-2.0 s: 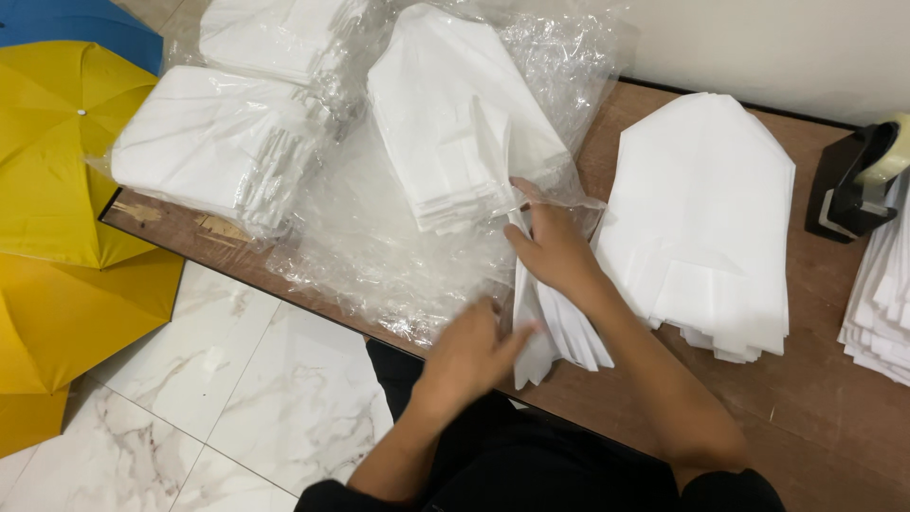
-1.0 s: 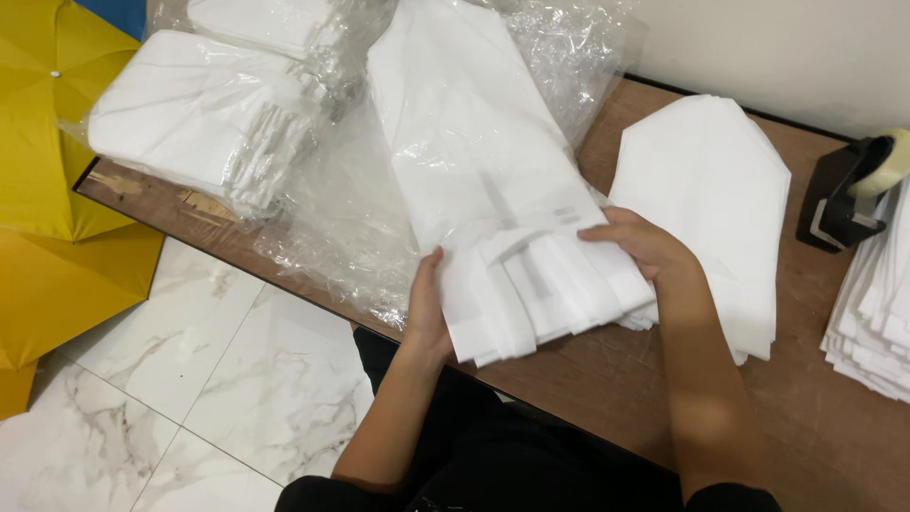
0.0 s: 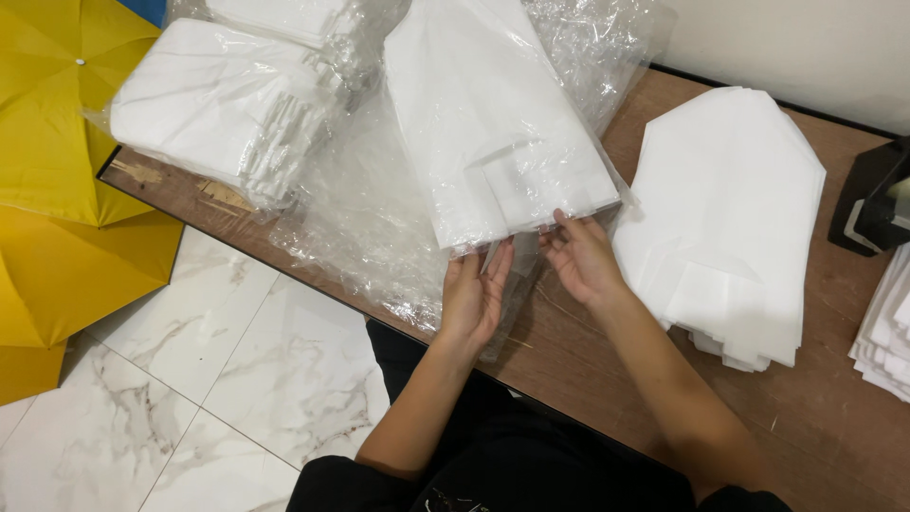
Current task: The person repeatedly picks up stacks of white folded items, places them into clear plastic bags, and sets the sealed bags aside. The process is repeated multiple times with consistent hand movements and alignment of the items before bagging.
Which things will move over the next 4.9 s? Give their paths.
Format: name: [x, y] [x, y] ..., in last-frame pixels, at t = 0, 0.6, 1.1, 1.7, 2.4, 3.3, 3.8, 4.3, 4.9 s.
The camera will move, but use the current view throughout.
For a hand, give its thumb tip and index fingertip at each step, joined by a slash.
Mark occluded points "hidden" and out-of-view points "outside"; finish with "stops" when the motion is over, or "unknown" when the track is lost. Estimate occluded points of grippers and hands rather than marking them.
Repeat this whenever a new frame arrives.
stack of white folded bags: [498, 125] [482, 91] [480, 86] [482, 87] [485, 89] [493, 92] stops
stack of white folded bags: [725, 225] [725, 225] [725, 225] [725, 225] [725, 225] [725, 225] [725, 225] [725, 237] [719, 250]
clear plastic bag: [500, 135] [500, 135] [495, 113] [495, 112] [501, 123] stops
left hand: [478, 248]/[480, 237] [486, 239]/[493, 225] [490, 229]/[498, 224] [518, 263]/[500, 215] [519, 247]/[482, 208] [499, 235]/[483, 177] [517, 233]/[492, 181] [606, 335]/[636, 307] [652, 326]/[621, 282]
right hand: [558, 213]/[561, 212] [540, 171]/[547, 184] [526, 158]/[517, 178] [523, 157]/[505, 190] [514, 201]/[499, 174] [557, 208]/[535, 167] [669, 288]/[671, 271] [678, 370]/[692, 307] [730, 370]/[795, 331]

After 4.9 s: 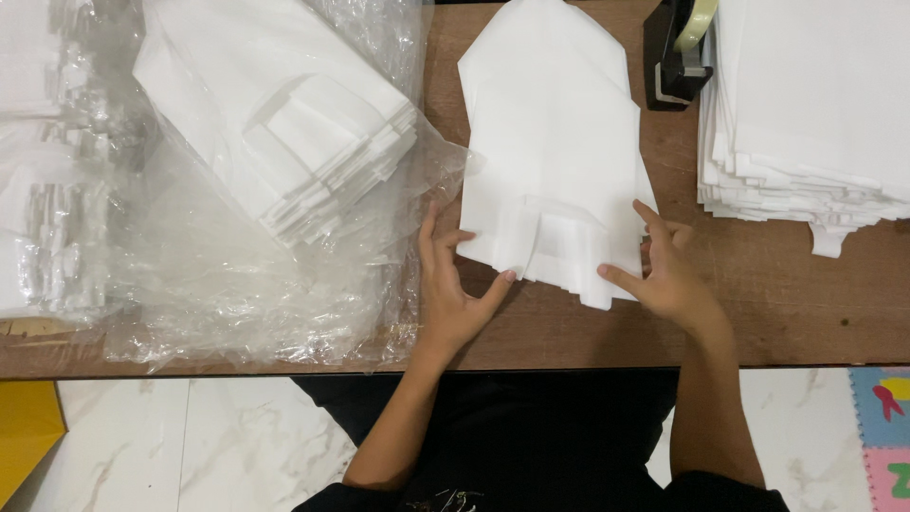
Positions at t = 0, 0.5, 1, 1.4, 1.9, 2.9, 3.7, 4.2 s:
stack of white folded bags: [552, 164] [550, 176] [570, 187] [562, 187] [570, 195] [618, 176] [439, 254] [378, 220]
clear plastic bag: [296, 125] [296, 125] [296, 125] [296, 125] [296, 125] [296, 125] [275, 100] [275, 110]
left hand: [513, 268]/[471, 239] [511, 266]/[494, 222] [554, 288]/[554, 240] [563, 324]/[506, 227] [549, 299]/[558, 264] [459, 277]/[456, 249] [340, 190]/[332, 193] [351, 208]/[351, 205]
right hand: [601, 270]/[640, 209] [596, 257]/[678, 226] [579, 277]/[594, 224] [587, 279]/[592, 228] [573, 286]/[585, 232] [621, 247]/[626, 202] [494, 318]/[449, 267] [412, 260]/[379, 216]

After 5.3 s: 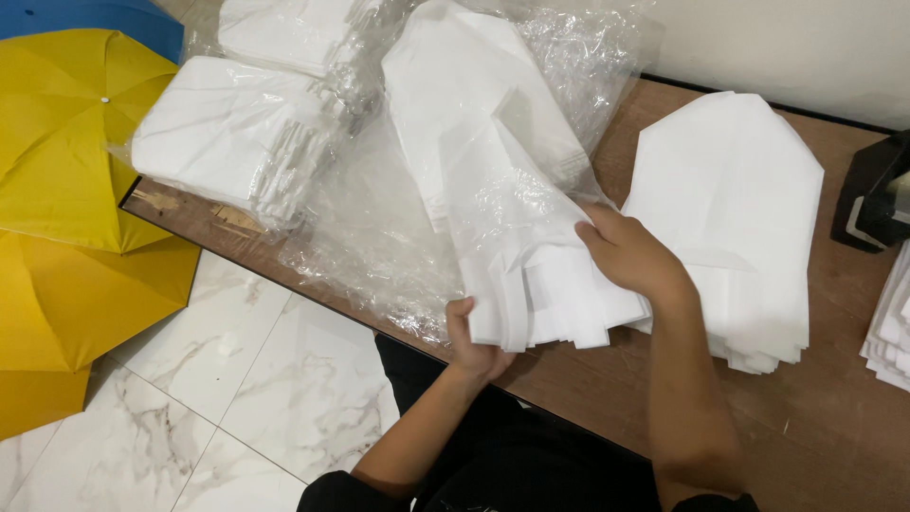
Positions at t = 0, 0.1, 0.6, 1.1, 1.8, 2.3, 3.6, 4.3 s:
stack of white folded bags: [529, 235] [527, 240] [518, 223] [495, 158] [478, 113] stops
left hand: [477, 303]/[509, 263] [460, 318]/[497, 270] [456, 323]/[485, 273] [430, 276]/[473, 233] [464, 240]/[483, 208] [493, 249]/[479, 202] [525, 255]/[481, 209] [544, 262]/[525, 262]
right hand: [576, 220]/[567, 214] [597, 240]/[590, 236] [596, 223]/[599, 226] [593, 236]/[591, 205] [529, 188]/[536, 189] [524, 190]/[542, 205] [501, 182]/[496, 180] [494, 197]/[495, 190]

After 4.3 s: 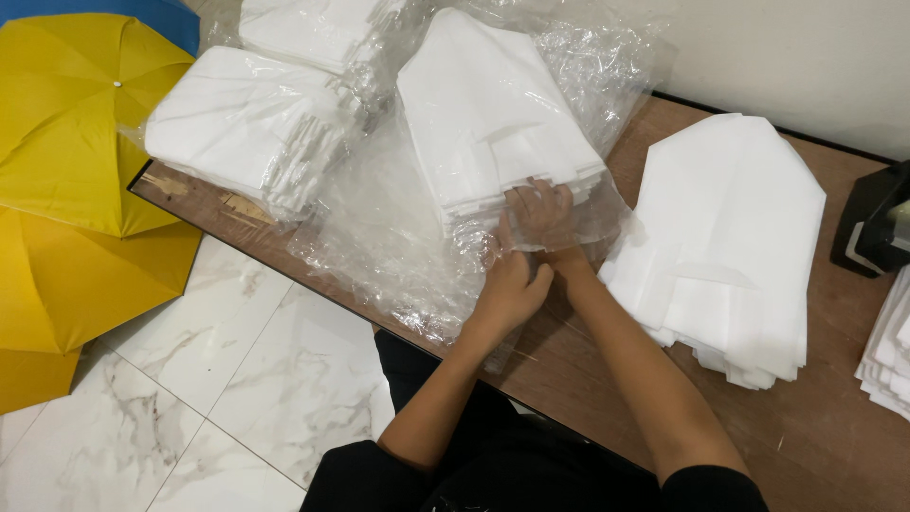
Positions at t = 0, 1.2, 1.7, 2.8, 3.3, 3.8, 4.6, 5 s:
stack of white folded bags: [724, 245] [724, 245] [724, 245] [724, 245] [709, 235] [704, 241] [710, 252] [713, 271]
left hand: [552, 268]/[532, 267] [502, 261]/[502, 206] [509, 257]/[505, 206] [643, 301]/[650, 294] [654, 306]/[664, 303] [652, 305]/[646, 287] [651, 305]/[627, 270] [634, 273]/[669, 263]
right hand: [506, 201]/[508, 194] [566, 280]/[560, 268] [682, 300]/[704, 262] [680, 313]/[710, 263] [653, 317]/[675, 275] [654, 319]/[661, 289] [774, 297]/[840, 287] [746, 309]/[785, 257]

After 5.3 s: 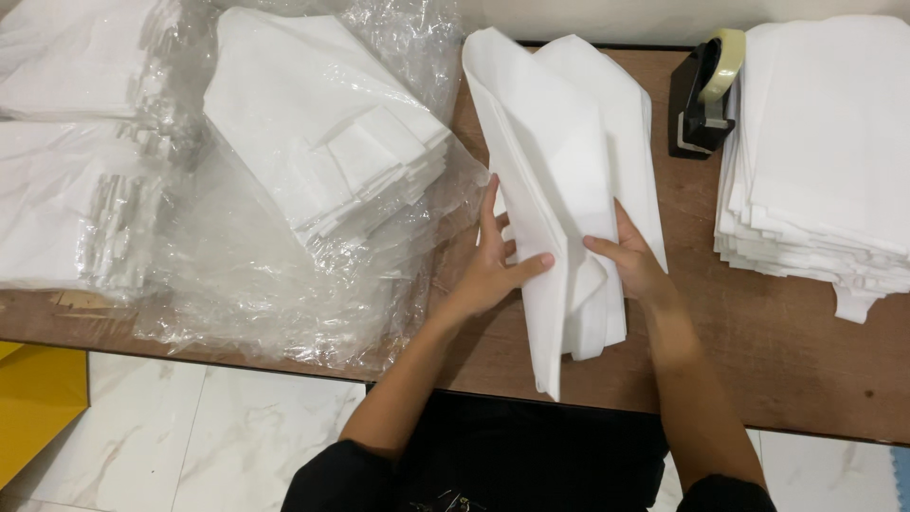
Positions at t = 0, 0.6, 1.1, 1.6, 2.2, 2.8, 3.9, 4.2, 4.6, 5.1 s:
stack of white folded bags: [555, 210] [563, 225] [565, 300] [514, 295] [507, 314] [448, 294] [441, 245] [448, 242] [442, 226] [435, 228]
clear plastic bag: [341, 145] [341, 145] [330, 122] [324, 121] [325, 133] stops
left hand: [553, 257]/[490, 178] [440, 258]/[448, 226] [362, 193]/[353, 194] [355, 172]/[354, 176] [387, 263]/[365, 258] [383, 277]/[387, 257] [364, 250]/[298, 216] [360, 256]/[305, 236] [409, 263]/[335, 230] [412, 268]/[332, 249]
right hand: [584, 240]/[590, 185] [578, 272]/[576, 211] [590, 328]/[561, 293] [513, 319]/[487, 273] [504, 328]/[479, 263] [429, 289]/[427, 224] [438, 193]/[432, 174] [458, 196]/[455, 177] [480, 187]/[480, 154] [481, 232]/[460, 185]

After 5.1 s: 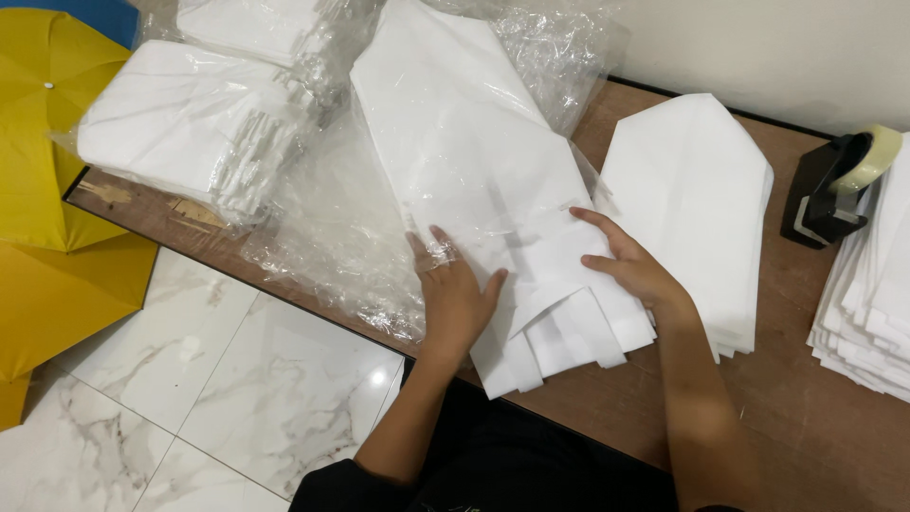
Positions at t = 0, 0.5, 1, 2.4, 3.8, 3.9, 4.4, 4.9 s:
stack of white folded bags: [526, 242] [541, 260] [518, 221] [492, 185] [490, 168] [488, 165] [462, 138] [454, 127]
left hand: [508, 272]/[438, 234] [477, 251]/[472, 213] [563, 331]/[542, 252] [538, 284]/[496, 245] [482, 231]/[485, 226] [484, 231]/[486, 226] [487, 237]/[492, 232] [484, 244]/[494, 238]
right hand: [584, 258]/[575, 208] [603, 259]/[595, 219] [606, 266]/[600, 216] [550, 256]/[569, 230] [554, 258]/[572, 232] [551, 255]/[567, 229] [520, 238]/[551, 204] [508, 220]/[512, 198]

